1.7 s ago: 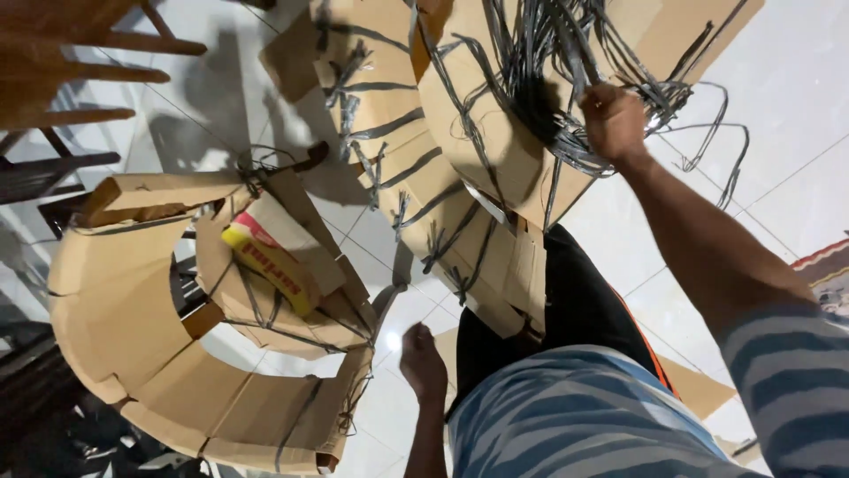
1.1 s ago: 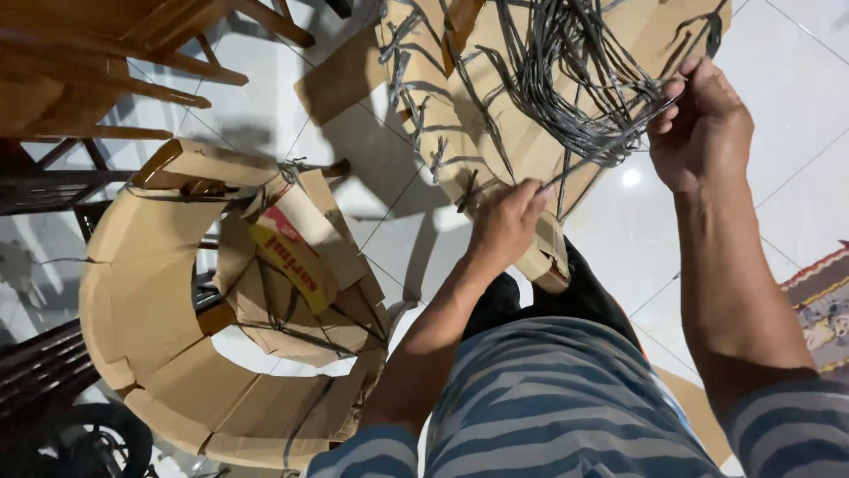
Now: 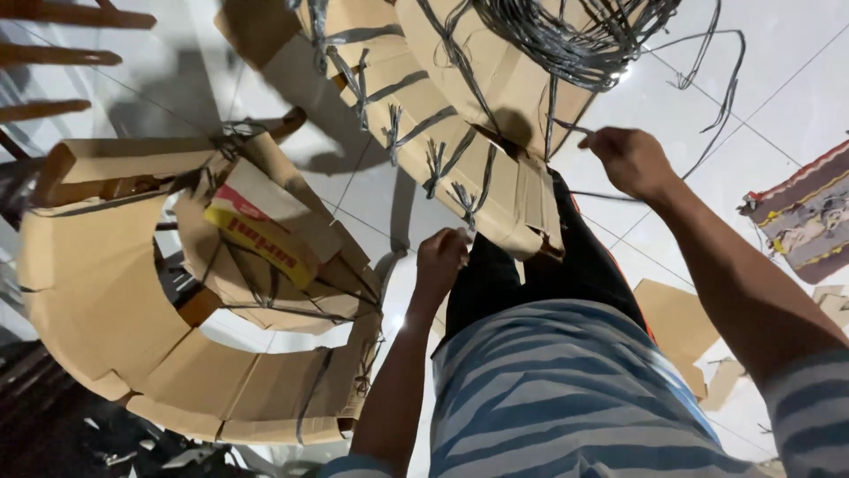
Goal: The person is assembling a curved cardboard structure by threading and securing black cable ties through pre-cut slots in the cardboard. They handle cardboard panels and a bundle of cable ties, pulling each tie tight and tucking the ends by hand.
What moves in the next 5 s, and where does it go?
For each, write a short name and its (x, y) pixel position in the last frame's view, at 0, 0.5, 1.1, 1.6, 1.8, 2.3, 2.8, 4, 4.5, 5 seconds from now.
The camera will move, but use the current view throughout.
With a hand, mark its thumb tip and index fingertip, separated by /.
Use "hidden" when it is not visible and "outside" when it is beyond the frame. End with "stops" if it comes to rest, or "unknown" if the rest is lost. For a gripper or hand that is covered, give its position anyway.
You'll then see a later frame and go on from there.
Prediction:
single black tie: (617, 197) (581, 148) (539, 145) (533, 177) (588, 134) (578, 118) (568, 120) (560, 117) (565, 122) (579, 126)
left hand: (464, 238)/(468, 252) (496, 218)/(499, 221) (447, 281)/(451, 284) (518, 212)/(517, 222) (599, 139)/(590, 151) (571, 136)/(571, 128) (586, 131)/(587, 129) (545, 132)/(540, 111) (552, 130)/(553, 114) (586, 137)/(573, 128)
right hand: (587, 148)/(584, 157) (522, 183)/(524, 185) (568, 127)/(572, 123) (580, 147)/(565, 143) (585, 171)/(584, 172) (580, 116)/(578, 129) (579, 133)/(584, 117) (572, 139)/(586, 148) (581, 143)/(593, 146) (592, 124)/(585, 137)

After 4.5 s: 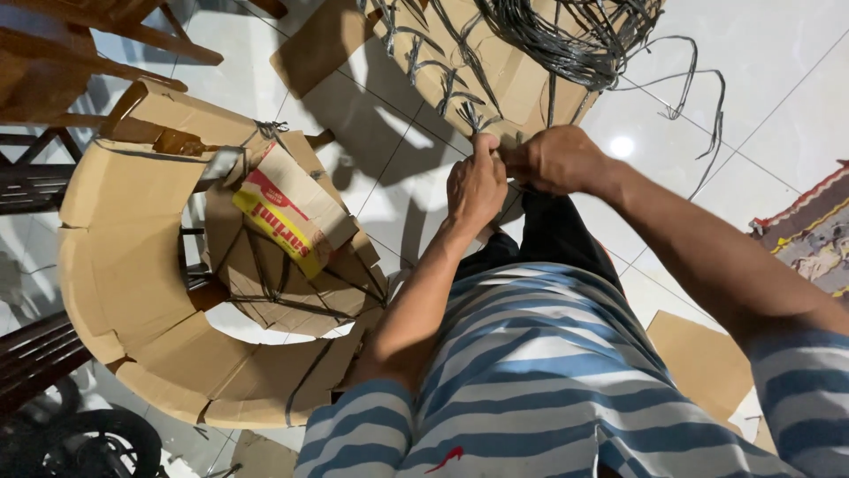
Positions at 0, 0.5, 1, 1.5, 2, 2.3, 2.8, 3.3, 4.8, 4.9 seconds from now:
single black tie: (504, 150) (515, 153) (515, 154) (513, 139) (512, 137) (506, 125) (494, 118) (498, 119) (506, 150) (501, 161)
left hand: (493, 157)/(494, 144) (524, 163)/(512, 155) (507, 163)/(505, 165) (490, 172)/(491, 171) (518, 142)/(511, 134) (518, 133)/(514, 138) (502, 122)/(492, 111) (509, 141)/(491, 105) (495, 170)/(494, 168) (490, 182)/(488, 178)
right hand: (520, 167)/(531, 170) (522, 151)/(520, 163) (521, 148)/(524, 153) (536, 115)/(555, 116) (524, 134)/(531, 138) (521, 120)/(518, 123) (512, 132)/(514, 124) (521, 131)/(515, 124) (522, 136)/(535, 143) (520, 142)/(528, 149)

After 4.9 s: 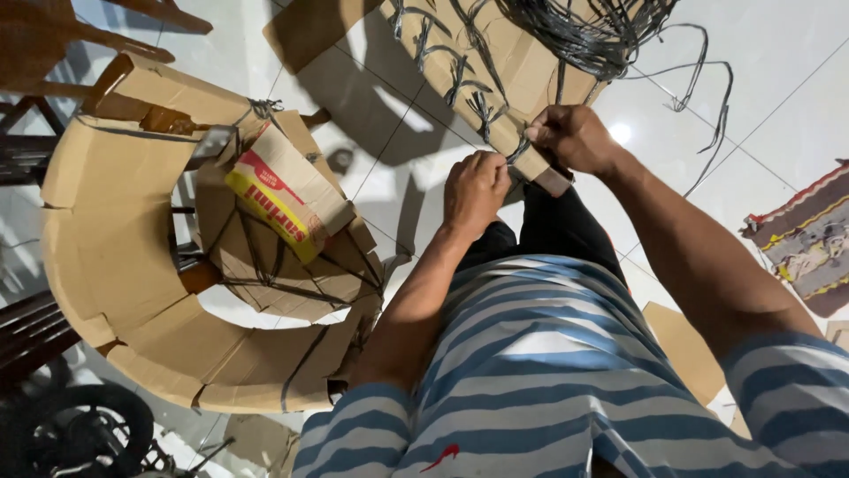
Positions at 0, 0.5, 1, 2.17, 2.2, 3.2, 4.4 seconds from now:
bundle of black ties: (584, 35) (584, 35) (584, 35) (488, 58) (489, 60) (538, 43) (521, 81)
single black tie: (519, 150) (471, 223) stops
left hand: (501, 170)/(499, 166) (430, 301)/(426, 305) (455, 337)/(454, 340) (484, 320)/(483, 320) (484, 319)/(484, 320) (495, 307)/(496, 309) (484, 285)/(485, 284)
right hand: (534, 132)/(540, 140) (565, 136)/(573, 113) (585, 91)/(616, 41) (504, 111)/(536, 66) (504, 110)/(535, 65) (563, 84)/(555, 73) outside

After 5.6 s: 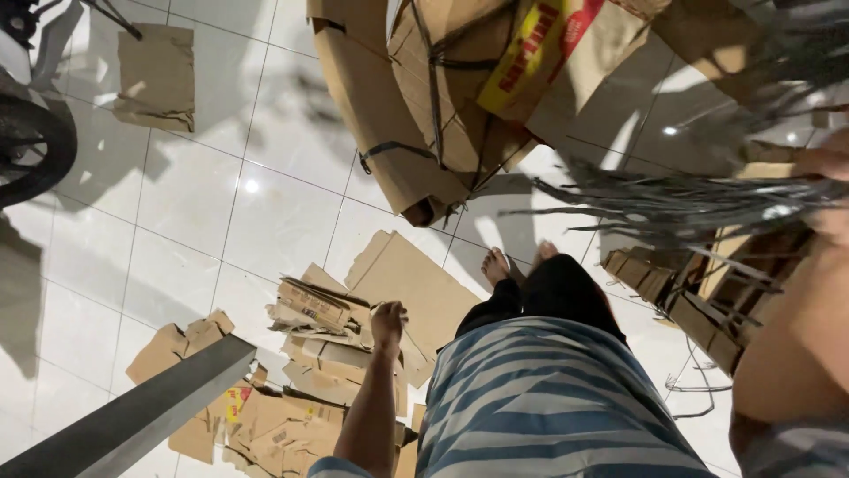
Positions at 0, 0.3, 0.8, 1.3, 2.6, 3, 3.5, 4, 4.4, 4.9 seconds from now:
bundle of black ties: (743, 193) (691, 86) (557, 51) (530, 83) (599, 55) stops
single black tie: hidden hidden hidden hidden hidden outside (613, 81) (537, 96) (562, 101) (508, 122)
cardboard-wrapped chair with yellow and red label: (451, 80) (451, 80) (467, 94) (457, 90) (499, 51) (529, 53) stops
left hand: (397, 305)/(404, 305) (376, 208)/(379, 205) (409, 138)/(392, 143) (403, 134)/(387, 140) (456, 86)/(418, 83) (538, 47)/(511, 1) (460, 91)/(453, 112) (483, 121)/(486, 126) (444, 89)/(448, 105) (435, 153)/(443, 157)
right hand: (832, 145)/outside outside (531, 70)/(552, 53) (545, 101)/(550, 100) unknown

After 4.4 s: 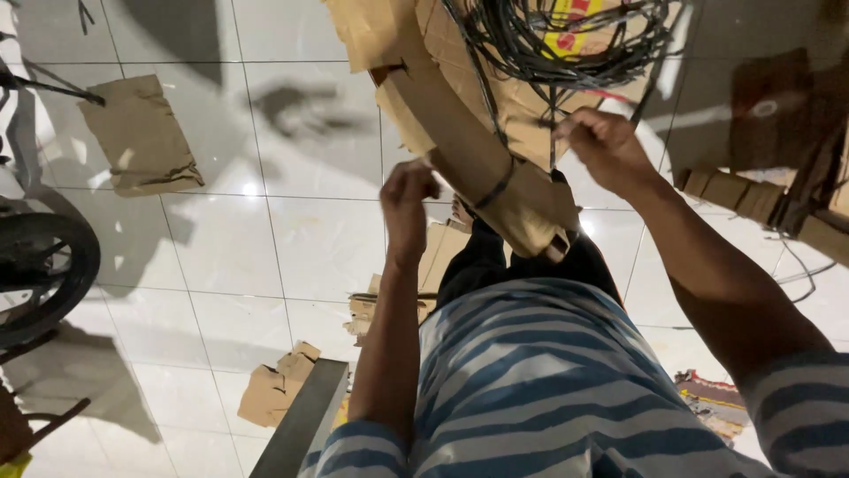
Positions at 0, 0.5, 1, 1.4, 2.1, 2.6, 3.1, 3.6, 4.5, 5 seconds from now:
single black tie: (547, 125) (485, 131) (477, 136) (399, 175) (469, 111) (515, 116) (523, 150) (517, 125) (510, 135) (520, 154)
left hand: (424, 163)/(433, 174) (428, 191)/(436, 190) (401, 191)/(407, 182) (333, 224)/(344, 213) (479, 115)/(470, 114) (506, 145)/(501, 138) (527, 155)/(528, 150) (514, 127)/(509, 139) (502, 120)/(493, 109) (533, 164)/(511, 150)
right hand: (559, 129)/(556, 141) (489, 128)/(496, 135) (487, 133)/(505, 139) (541, 79)/(555, 91) (453, 141)/(446, 144) (503, 125)/(505, 144) (533, 150)/(531, 140) (542, 129)/(529, 120) (532, 144)/(524, 147) (534, 146)/(526, 140)

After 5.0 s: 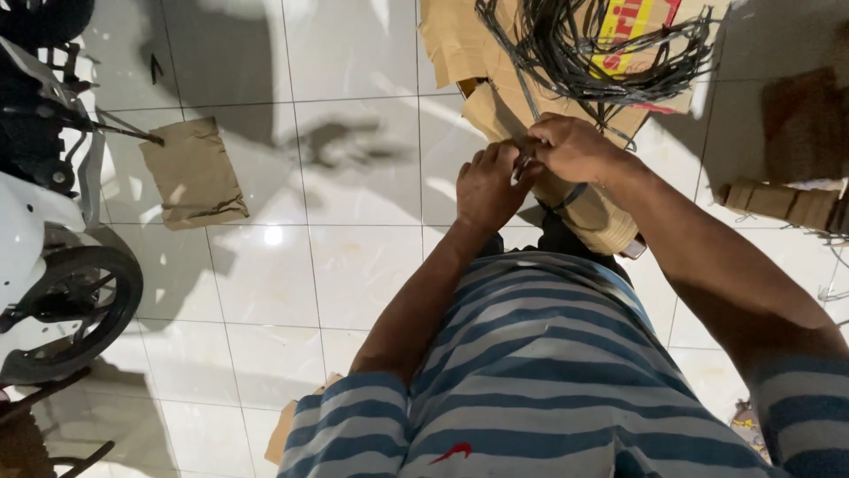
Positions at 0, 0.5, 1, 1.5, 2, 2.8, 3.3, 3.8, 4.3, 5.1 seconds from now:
single black tie: (523, 161) (517, 153) (515, 153) (543, 122) (533, 138) (521, 133) (509, 127) (523, 119) (526, 111) (538, 125)
left hand: (535, 170)/(513, 156) (513, 156)/(521, 175) (498, 161)/(506, 181) (519, 127)/(529, 130) (537, 152)/(529, 142) (528, 144)/(526, 152) (510, 133)/(498, 121) (525, 144)/(515, 109) (521, 122)/(520, 100) (525, 125)/(524, 119)
right hand: (537, 153)/(530, 148) (528, 144)/(530, 145) (540, 144)/(550, 141) (565, 119)/(570, 126) (563, 105)/(556, 99) (530, 129)/(530, 135) (530, 135)/(523, 127) (530, 126)/(530, 122) (532, 137)/(533, 121) (541, 122)/(535, 124)

